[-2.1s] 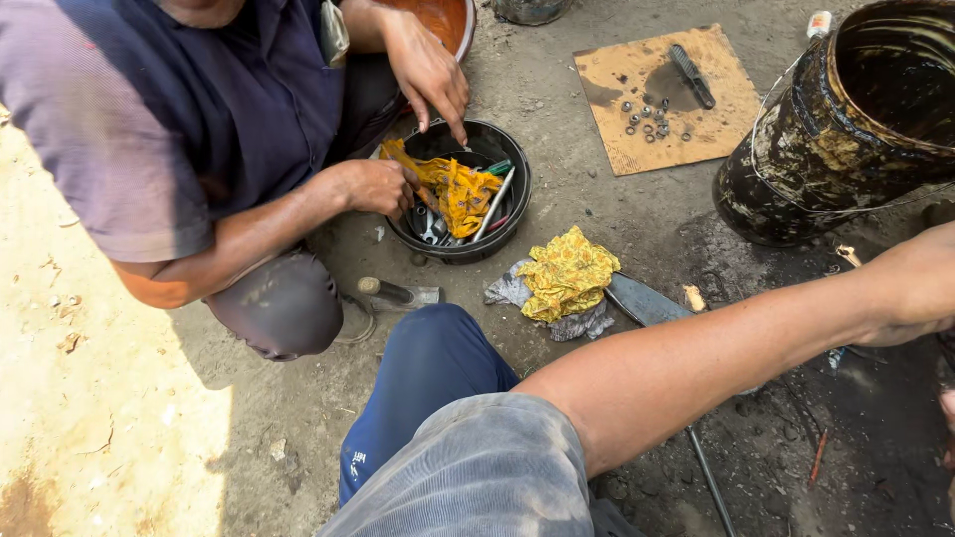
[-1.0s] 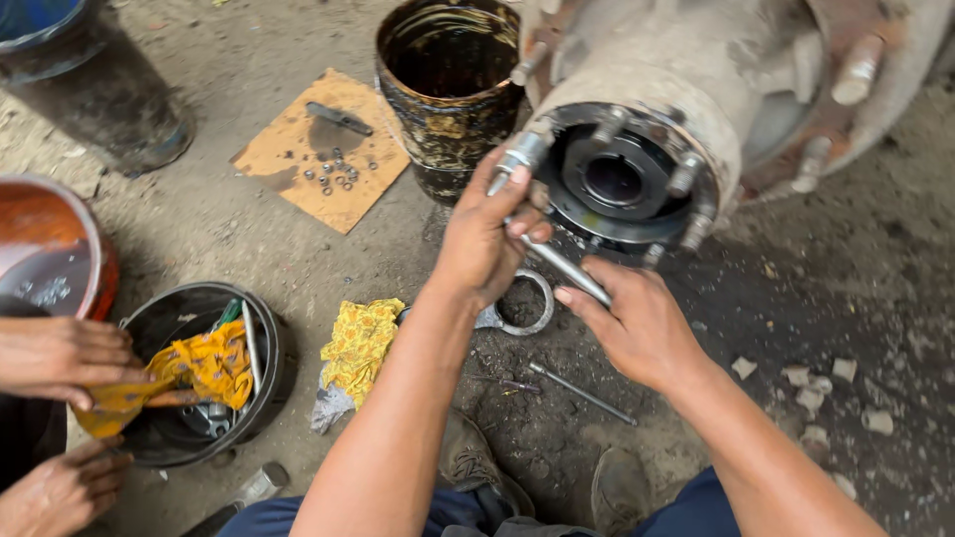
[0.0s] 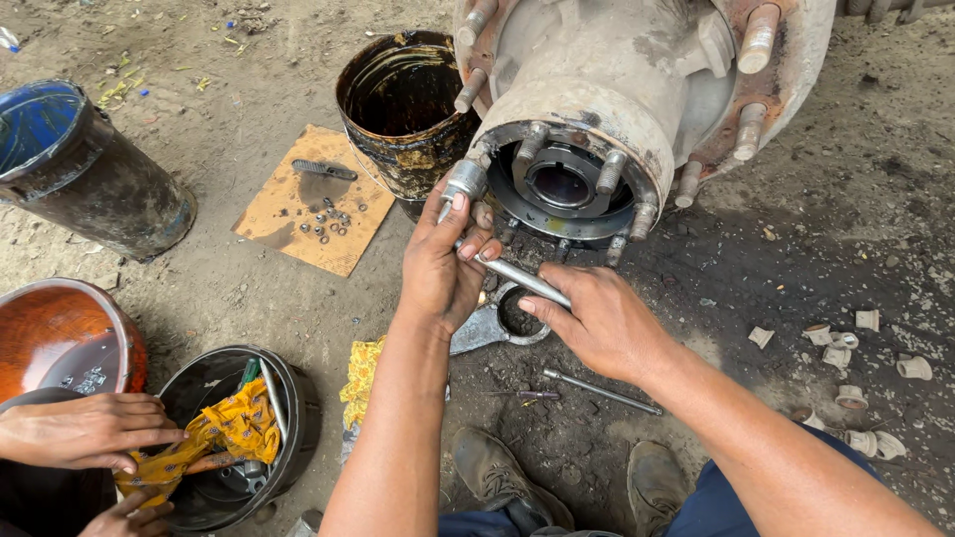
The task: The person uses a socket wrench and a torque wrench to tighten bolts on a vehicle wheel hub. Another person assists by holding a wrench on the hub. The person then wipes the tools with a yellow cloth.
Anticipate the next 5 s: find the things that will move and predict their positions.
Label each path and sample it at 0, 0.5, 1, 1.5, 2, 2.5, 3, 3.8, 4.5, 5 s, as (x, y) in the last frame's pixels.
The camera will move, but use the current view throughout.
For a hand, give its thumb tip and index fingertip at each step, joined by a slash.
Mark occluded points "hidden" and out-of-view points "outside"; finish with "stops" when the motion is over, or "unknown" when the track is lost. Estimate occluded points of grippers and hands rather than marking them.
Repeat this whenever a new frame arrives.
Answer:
L-shaped steel socket wrench: (489, 263) (488, 261) (490, 259) (488, 257) (490, 257) (489, 255) (491, 255) (492, 254) (524, 244) (519, 247)
left hand: (458, 198)/(463, 169) (455, 197)/(460, 169) (455, 194)/(460, 166) (459, 193)/(465, 167) (460, 193)/(465, 167) (459, 193)/(463, 165) (460, 193)/(466, 166) (464, 192)/(470, 164) (484, 183)/(491, 156) (482, 186)/(486, 157)
right hand: (522, 302)/(553, 305) (521, 300)/(548, 301) (524, 300)/(546, 299) (528, 299)/(553, 298) (528, 300)/(553, 295) (529, 299)/(550, 291) (531, 300)/(553, 295) (536, 299)/(557, 296) (567, 285)/(591, 288) (557, 292)/(578, 286)

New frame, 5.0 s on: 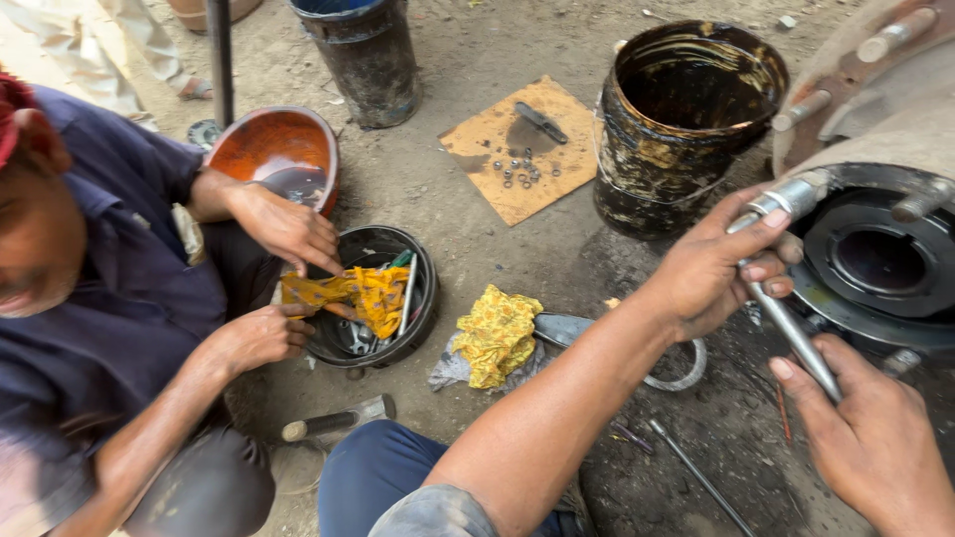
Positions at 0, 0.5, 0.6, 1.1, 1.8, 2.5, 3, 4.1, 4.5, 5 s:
L-shaped steel socket wrench: (761, 294) (751, 295) (746, 292) (752, 292) (757, 295) (749, 293) (743, 287) (729, 297) (716, 268) (719, 280)
left hand: (779, 214)/(786, 186) (772, 217)/(781, 184) (770, 216)/(778, 183) (771, 214)/(783, 182) (773, 213)/(782, 185) (764, 214)/(779, 186) (752, 214)/(772, 190) (804, 192)/(808, 182) (787, 174)/(790, 148) (794, 222)/(770, 169)
right hand: (772, 362)/(794, 369) (769, 367)/(791, 371) (768, 367)/(791, 375) (769, 366)/(799, 383) (770, 367)/(798, 381) (761, 364)/(791, 379) (758, 365)/(786, 372) (730, 371)/(752, 345) (720, 365)/(741, 345) (733, 367)/(761, 351)

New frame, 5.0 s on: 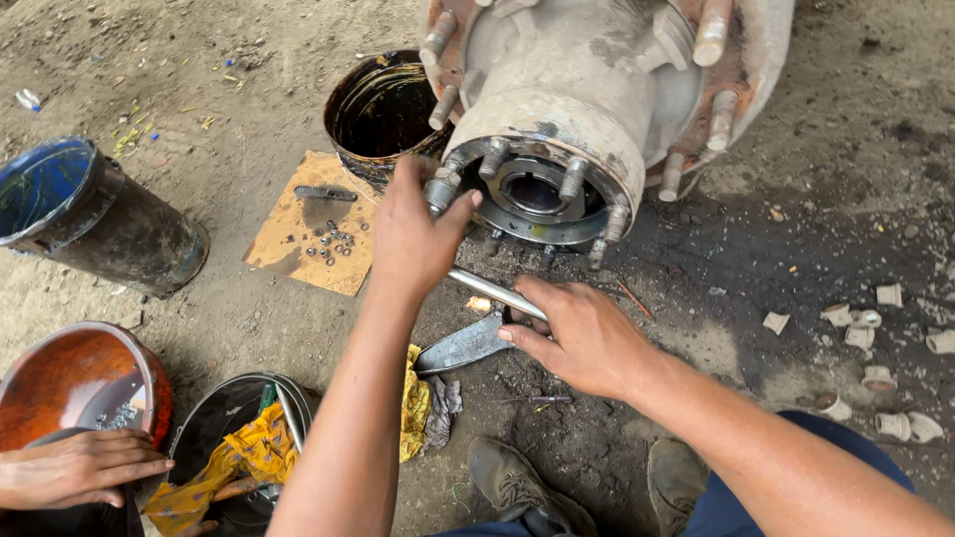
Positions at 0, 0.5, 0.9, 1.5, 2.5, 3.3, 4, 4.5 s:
L-shaped steel socket wrench: (455, 274) (473, 270) (470, 267) (468, 268) (486, 261) (488, 262) (486, 258) (477, 266)
left hand: (474, 199)/(432, 173) (448, 238)/(436, 179) (456, 238)/(440, 172) stops
right hand: (501, 333)/(522, 303) (515, 324)/(541, 304) (516, 322)/(540, 311) (515, 323)/(541, 318) (533, 317)/(549, 301) (536, 317)/(558, 311) (533, 314)/(556, 310) (525, 320)/(550, 308)

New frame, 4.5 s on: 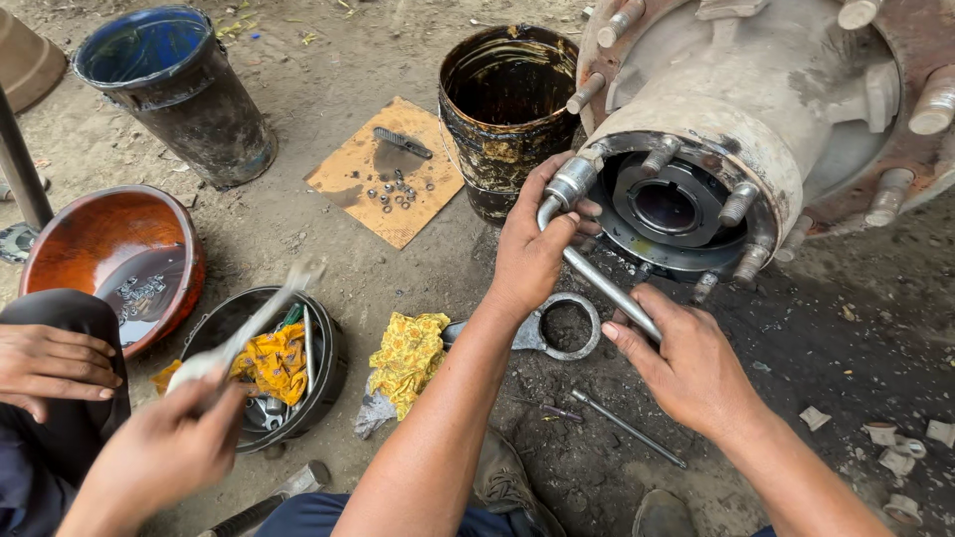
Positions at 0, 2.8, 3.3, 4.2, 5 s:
L-shaped steel socket wrench: (573, 258) hidden (575, 268) (597, 257) (594, 263)
steel extension bar: (628, 428) (617, 434) (662, 415) (819, 431) (773, 415)
right hand: (605, 327)/(630, 324) (656, 461)/(664, 447) (692, 436)/(707, 432) (901, 511)/outside (768, 466)/(807, 502)

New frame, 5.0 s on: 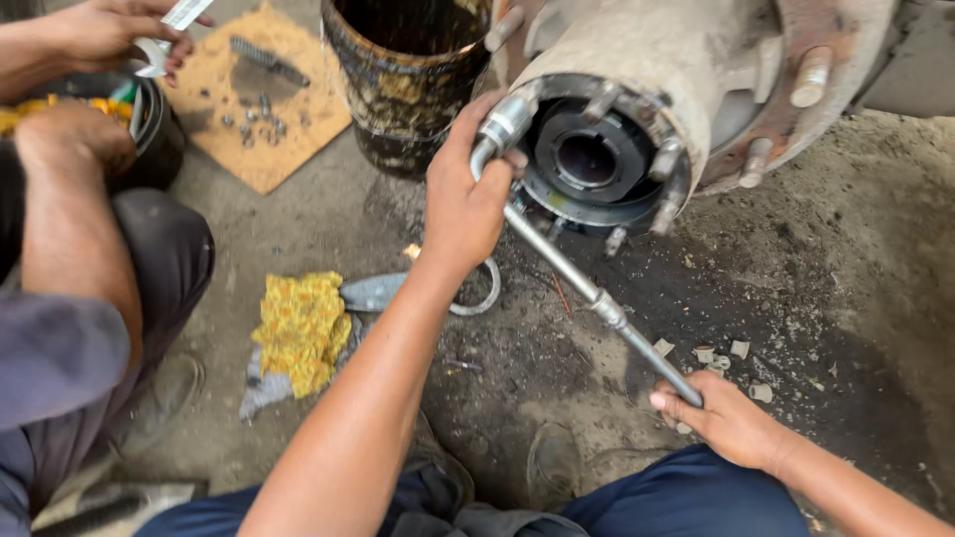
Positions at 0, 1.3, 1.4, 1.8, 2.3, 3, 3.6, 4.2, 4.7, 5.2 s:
L-shaped steel socket wrench: (515, 219) (502, 221) (501, 221) (503, 219) (504, 218) (504, 221) (504, 221) (502, 239) (503, 254) (487, 258)
steel extension bar: (648, 352) (639, 359) (638, 359) (640, 358) (642, 357) (642, 359) (641, 360) (632, 374) (626, 380) (599, 380)
left hand: (500, 164)/(500, 94) (494, 165)/(498, 157) (492, 165)/(499, 155) (492, 167)/(502, 157) (497, 164)/(503, 157) (491, 167)/(501, 156) (497, 165)/(503, 159) (485, 136)/(519, 168) (487, 139)/(516, 171) (493, 144)/(513, 179)
right hand: (650, 396)/(675, 420) (640, 397)/(644, 394) (640, 397)/(645, 395) (640, 396)/(654, 404) (644, 398)/(657, 408) (642, 398)/(657, 410) (642, 402)/(656, 409) (641, 406)/(647, 411) (636, 409)/(641, 412) (607, 406)/(619, 410)

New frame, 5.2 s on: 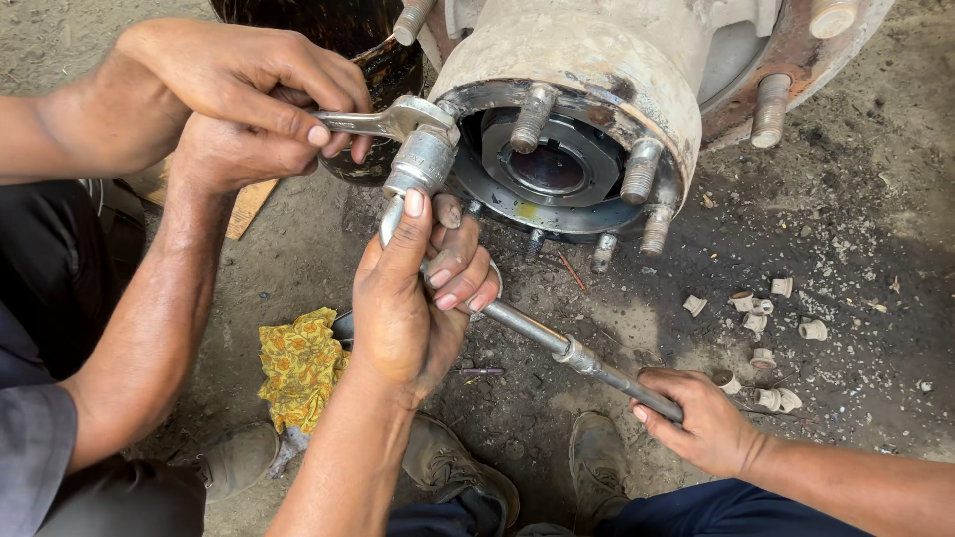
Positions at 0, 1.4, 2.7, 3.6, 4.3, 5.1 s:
L-shaped steel socket wrench: (460, 295) (439, 299) (485, 229) (459, 255) (457, 253) (430, 263)
steel extension bar: (622, 382) (546, 371) (587, 309) (564, 322) (565, 320) (572, 339)
left hand: (411, 192)/(450, 225) (417, 201)/(440, 243) (441, 153)/(465, 188) (416, 171)/(448, 202) (413, 170)/(445, 201) (389, 173)/(428, 205)
right hand: (636, 412)/(650, 412) (561, 380)/(557, 369) (588, 354)/(604, 357) (573, 366)/(597, 374) (573, 365)/(595, 371) (595, 383)/(618, 386)

